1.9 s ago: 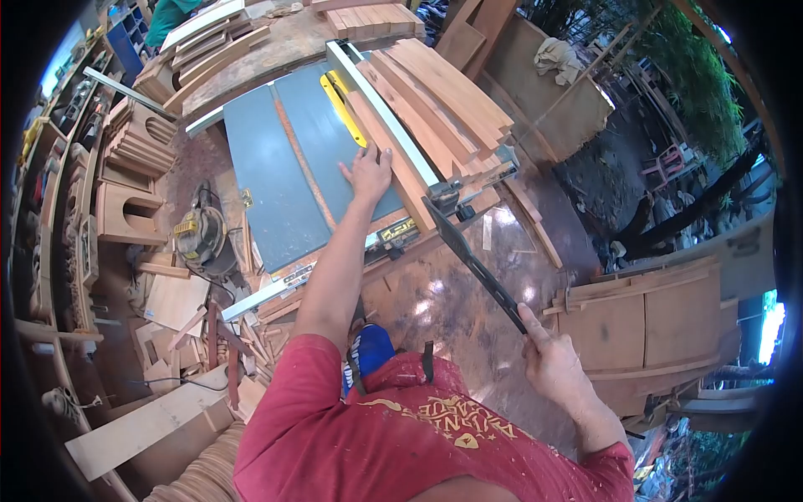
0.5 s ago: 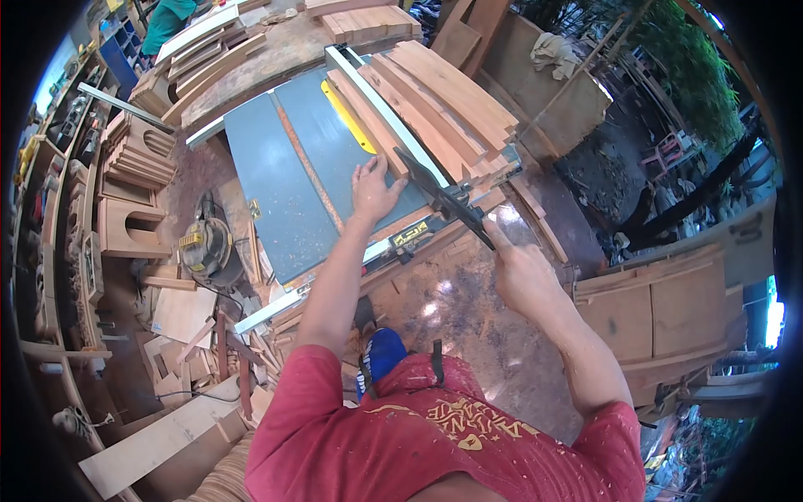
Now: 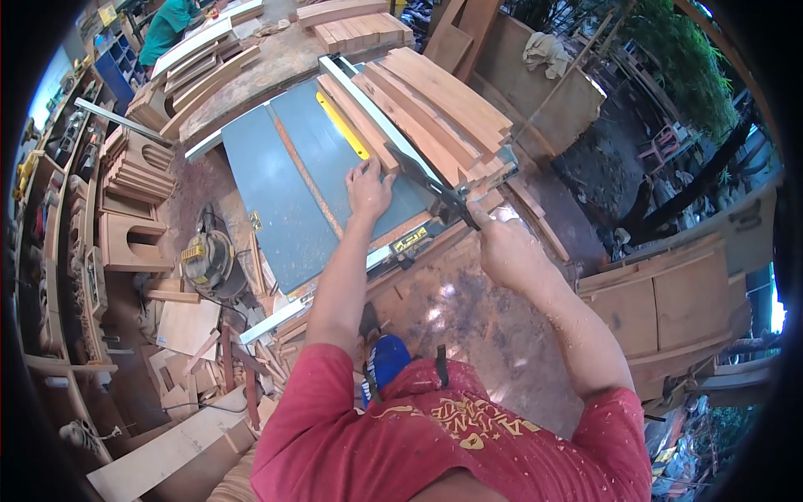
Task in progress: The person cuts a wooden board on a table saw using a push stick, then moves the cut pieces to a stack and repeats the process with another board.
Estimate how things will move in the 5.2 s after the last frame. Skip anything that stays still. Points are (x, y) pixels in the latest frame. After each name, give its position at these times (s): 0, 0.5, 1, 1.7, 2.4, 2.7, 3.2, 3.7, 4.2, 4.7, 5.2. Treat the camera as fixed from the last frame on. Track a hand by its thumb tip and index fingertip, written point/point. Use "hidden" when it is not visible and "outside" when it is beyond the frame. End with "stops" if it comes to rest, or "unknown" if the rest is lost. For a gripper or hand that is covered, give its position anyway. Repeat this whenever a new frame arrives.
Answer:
black push stick: (433, 186) (411, 162) (396, 148) (371, 121) (304, 74) (284, 62) outside (429, 112) (626, 131) (544, 294) (549, 275)
wooden board: (360, 120) (350, 111) (342, 102) (329, 85) (290, 46) stops
wooden board: (405, 125) (405, 125) (405, 125) (405, 125) (405, 125) (405, 125) (405, 125) (415, 118) (523, 178) (466, 242) (438, 246)
thin wood strip: hidden hidden (334, 112) (334, 112) (334, 112) (326, 103) (354, 366) hidden hidden hidden hidden
left hand: (391, 178)/(373, 158) (389, 181)/(373, 160) (331, 290)/(354, 286) (321, 293)/(353, 277) (285, 418)/(294, 424) (274, 378)/(282, 381) (295, 403)/(302, 404) (326, 377)/(322, 375) (400, 311)/(390, 290) (461, 242)/(455, 210) (418, 236)/(428, 228)
right hand: (494, 237)/(476, 200) (472, 209)/(452, 176) (451, 188)/(438, 168) (418, 144)/(407, 137) (326, 34)/(328, 30) (296, 39)/(295, 40) (418, 3)/outside (452, 183)/(467, 168) (580, 222)/(584, 214) (542, 335)/(522, 335) (498, 341)/(505, 332)

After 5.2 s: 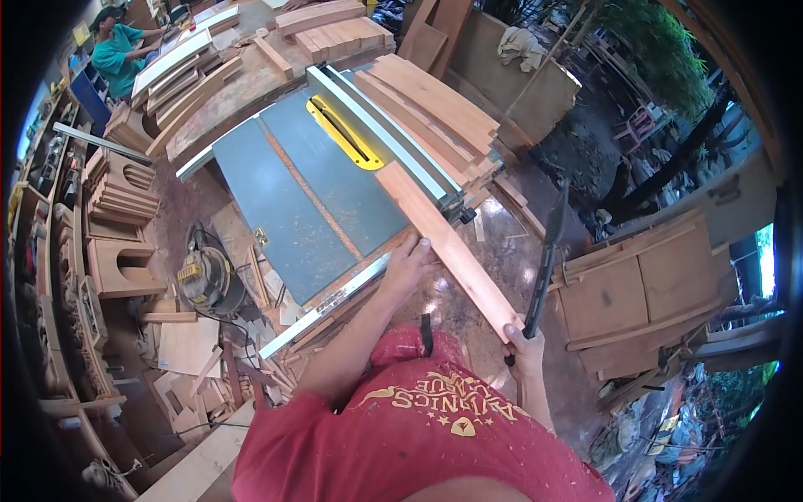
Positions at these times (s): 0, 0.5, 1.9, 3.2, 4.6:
black push stick: (546, 264) (529, 216) (482, 193) (465, 186) (498, 265)
wooden board: (448, 247) (434, 221) (436, 223) (424, 208) (401, 176)
left hand: (428, 239)/(434, 230) (428, 240)/(409, 209) (336, 294)/(355, 278) (433, 223)/(407, 206) (403, 186)/(379, 170)
right hand: (507, 326)/(511, 318) (480, 291)/(498, 286) (479, 286)/(500, 280) (467, 275)/(485, 263) (564, 315)/(554, 288)

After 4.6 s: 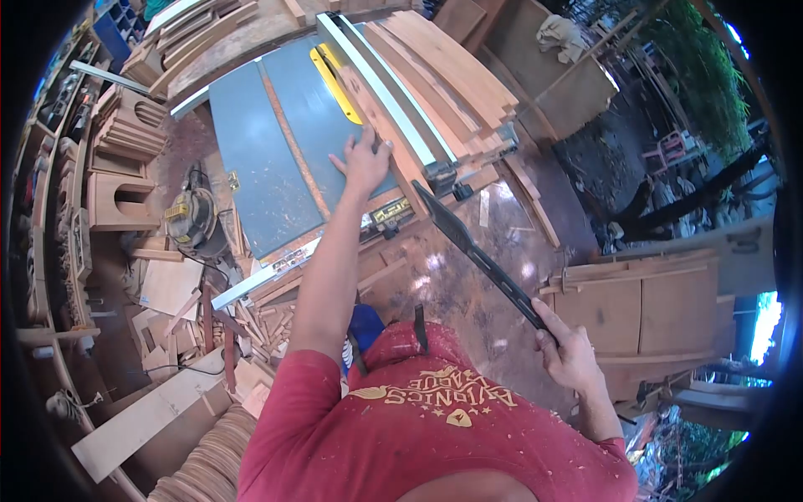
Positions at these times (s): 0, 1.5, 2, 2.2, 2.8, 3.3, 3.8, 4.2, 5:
black push stick: (477, 255) (435, 189) (424, 170) (415, 162) (397, 136) (385, 118) (371, 105) (337, 70) outside
wooden board: (383, 132) (363, 98) (355, 88) (350, 84) (333, 69) (326, 63) (319, 58) (301, 42) (310, 33)
left hand: (390, 146)/(368, 125) (378, 128)/(360, 114) (380, 131)/(361, 116) (380, 133)/(362, 117) (362, 186)/(358, 167) (293, 259)/(320, 244) (286, 265)/(317, 254) (302, 255)/(335, 246) (243, 371)/(254, 372)
right hand: (543, 334)/(539, 299) (500, 266)/(492, 224) (492, 241)/(479, 198) (482, 230)/(471, 192) (457, 190)/(445, 150) (437, 158)/(428, 130) (427, 149)/(413, 112) (387, 81)/(371, 70) outside

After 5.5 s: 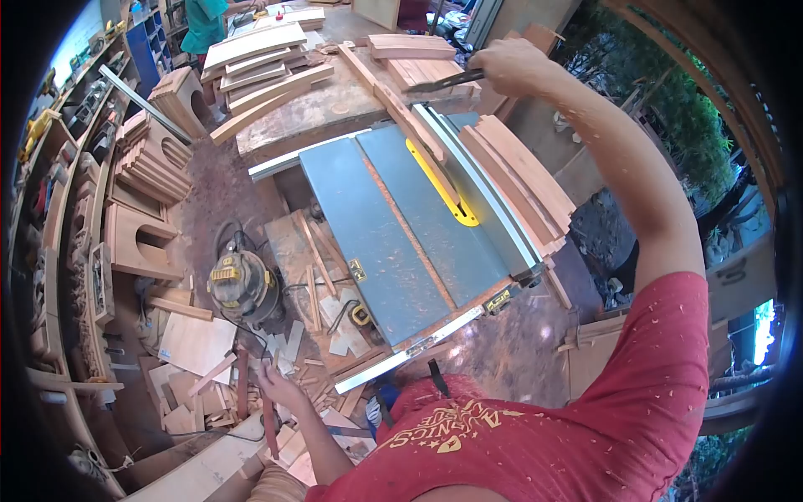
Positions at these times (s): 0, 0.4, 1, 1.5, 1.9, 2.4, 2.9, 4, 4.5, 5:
black push stick: (445, 82) (384, 99) (374, 78) (387, 81) (488, 154) (491, 179) (458, 118) (540, 174) (549, 180) (699, 196)
wooden board: (412, 123) (412, 123) (412, 123) (412, 123) (412, 123) (416, 122) (391, 94) (403, 74) (403, 74) hidden
wooden board: hidden hidden hidden hidden (505, 178) (505, 178) (505, 178) (505, 178) (519, 194) (637, 256)
left hand: (267, 369)/(260, 364) (324, 356)/(305, 348) (329, 358)/(317, 350) (328, 360)/(319, 352) (329, 358)/(321, 351) (327, 359)/(319, 353) (325, 363)/(317, 356) (335, 359)/(318, 350) (421, 370)/(405, 361) (619, 308)/(625, 252)
right hand: (498, 74)/(484, 72) (397, 84)/(394, 79) (398, 68)/(397, 66) (416, 79)/(413, 74) (543, 185)/(525, 163) (531, 211)/(521, 191) (487, 138)/(478, 125) (559, 229)/(568, 220) (554, 237)/(560, 224) (692, 271)/(699, 246)

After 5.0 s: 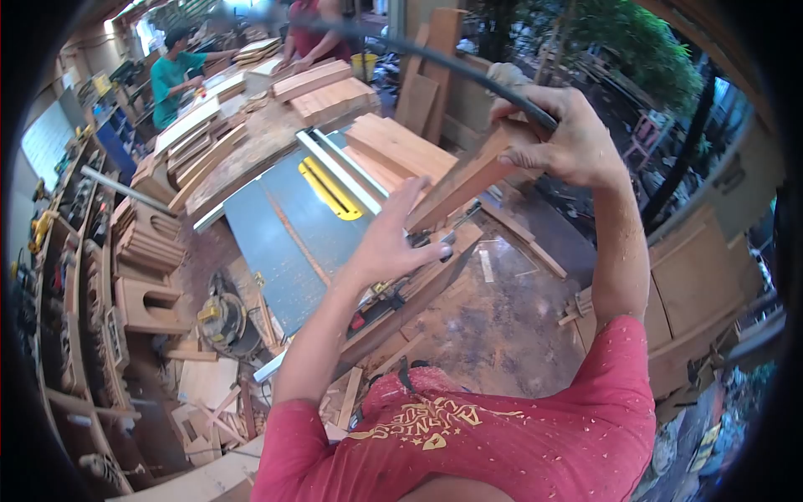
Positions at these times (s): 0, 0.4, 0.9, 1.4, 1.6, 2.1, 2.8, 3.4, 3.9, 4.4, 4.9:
black push stick: (427, 55) (431, 69) (467, 291) (492, 296) (493, 302) (484, 284) (473, 260) (479, 262) (540, 263) (531, 239) (468, 261)
wooden board: (467, 178) (468, 257) (400, 293) (401, 284) (400, 277) (397, 266) (396, 252) (403, 256) (427, 296) (404, 321) (385, 333)
left hand: (443, 248)/(422, 180) (470, 265)/(472, 238) (392, 263)/(363, 265) (324, 331)/(345, 327) (326, 326)/(351, 317) (390, 285)/(375, 266) (398, 259)/(372, 242) (403, 265)/(377, 247) (425, 292)/(403, 282) (391, 303)/(396, 303) (368, 320)/(400, 343)
right hand: (511, 154)/(506, 114) (498, 156)/(503, 141) (446, 365)/(455, 364) (465, 338)/(474, 348) (464, 337)/(473, 348) (458, 320)/(464, 329) (451, 311)/(459, 312) (455, 316)/(466, 316) (481, 356)/(503, 341) (501, 353)/(516, 323) (473, 363)/(485, 343)

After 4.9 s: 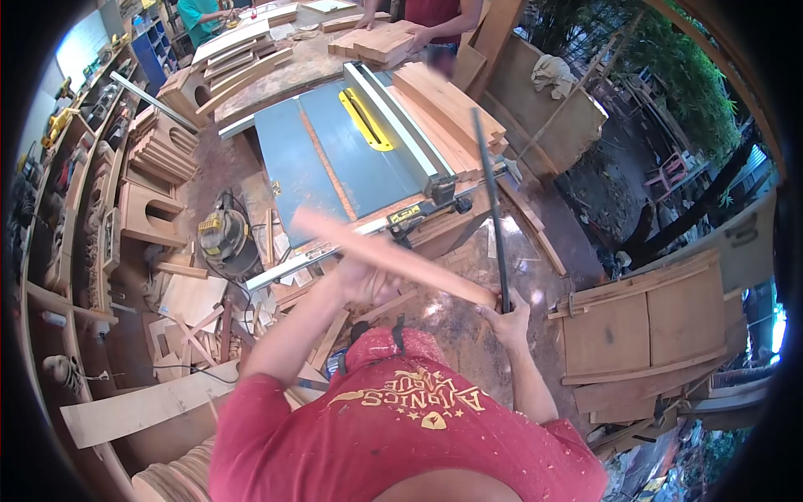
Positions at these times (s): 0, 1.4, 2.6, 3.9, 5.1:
black push stick: (492, 207) (484, 174) (462, 144) (436, 179) (432, 180)
wooden board: (395, 257) (421, 190) (405, 166) (394, 147) (371, 120)
left hand: (384, 237)/(412, 266) (427, 204)/(404, 180) (411, 178)/(391, 159) (404, 166)/(394, 164) (398, 158)/(384, 152)
right hand: (475, 308)/(490, 293) (453, 253)/(472, 250) (436, 224)/(455, 219) (464, 240)/(470, 217) (484, 234)/(474, 202)

